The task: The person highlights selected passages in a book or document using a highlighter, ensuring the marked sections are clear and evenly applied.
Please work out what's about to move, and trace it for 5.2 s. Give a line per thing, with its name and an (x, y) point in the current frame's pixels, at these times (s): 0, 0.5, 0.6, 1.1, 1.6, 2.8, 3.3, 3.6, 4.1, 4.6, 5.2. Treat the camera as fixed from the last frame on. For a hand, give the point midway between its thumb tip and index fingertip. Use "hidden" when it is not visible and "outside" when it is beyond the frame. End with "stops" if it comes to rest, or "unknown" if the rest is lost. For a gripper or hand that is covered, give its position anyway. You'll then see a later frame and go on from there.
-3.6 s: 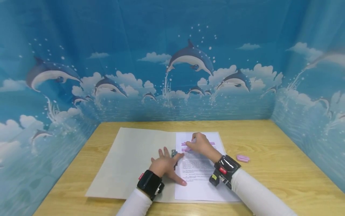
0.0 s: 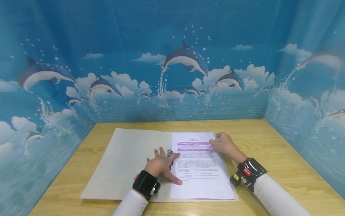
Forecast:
pink highlighter pen: (213, 145) (216, 146) (217, 146) (217, 145) (200, 140) (183, 147) (183, 147) (186, 147) (190, 147) (193, 147) (198, 147)
right hand: (213, 143) (216, 143) (217, 143) (216, 144) (196, 141) (182, 147) (182, 146) (185, 146) (188, 146) (192, 145) (198, 145)

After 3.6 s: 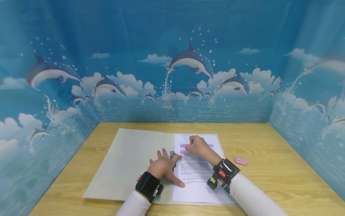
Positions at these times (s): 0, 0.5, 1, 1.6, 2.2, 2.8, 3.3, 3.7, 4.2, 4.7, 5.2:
pink highlighter pen: (189, 149) (193, 149) (197, 149) (202, 149) (207, 149) (213, 150) (219, 150) (220, 151) (219, 142) (194, 148) (186, 149)
right hand: (188, 148) (192, 148) (196, 148) (201, 147) (207, 147) (213, 148) (219, 148) (221, 148) (216, 143) (194, 146) (185, 148)

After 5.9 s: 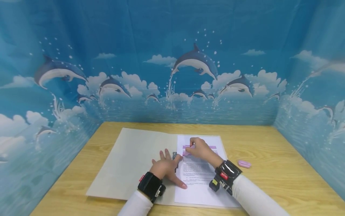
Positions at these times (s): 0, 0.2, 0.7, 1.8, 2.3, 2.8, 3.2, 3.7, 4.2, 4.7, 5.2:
pink highlighter pen: (189, 151) (190, 150) (192, 150) (199, 150) (202, 151) (205, 151) (208, 151) (212, 152) (215, 152) (219, 152) (223, 153)
right hand: (188, 150) (189, 149) (192, 149) (198, 149) (201, 149) (204, 149) (207, 149) (212, 150) (216, 150) (220, 150) (224, 151)

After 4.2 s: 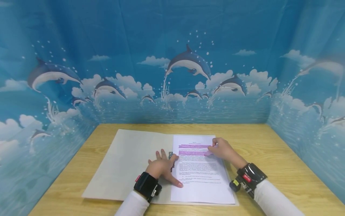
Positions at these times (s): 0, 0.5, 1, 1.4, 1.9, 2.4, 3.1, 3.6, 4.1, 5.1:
pink highlighter pen: (210, 151) (214, 151) (218, 151) (219, 151) (217, 149) (195, 149) (185, 150) (185, 151) (186, 151) (191, 151)
right hand: (211, 149) (215, 149) (218, 149) (220, 149) (217, 147) (194, 148) (184, 150) (184, 150) (185, 150) (190, 150)

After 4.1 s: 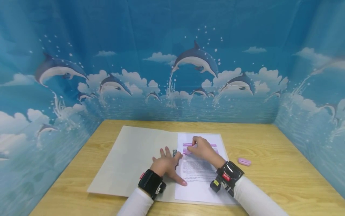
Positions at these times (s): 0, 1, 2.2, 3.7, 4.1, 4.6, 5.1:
pink highlighter pen: (191, 149) (196, 150) (206, 151) (222, 152) (224, 152) (221, 147) (197, 147)
right hand: (190, 148) (195, 149) (206, 149) (222, 149) (225, 150) (221, 146) (196, 147)

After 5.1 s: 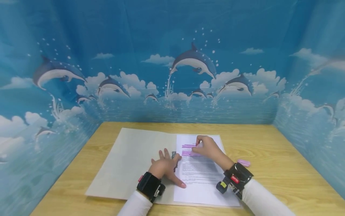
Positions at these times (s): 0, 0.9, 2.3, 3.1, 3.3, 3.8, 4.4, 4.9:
pink highlighter pen: (195, 149) (186, 151) (192, 151) (198, 152) (200, 151) (206, 151) (210, 152) (216, 152)
right hand: (195, 149) (185, 148) (192, 149) (198, 149) (200, 149) (205, 149) (210, 150) (216, 150)

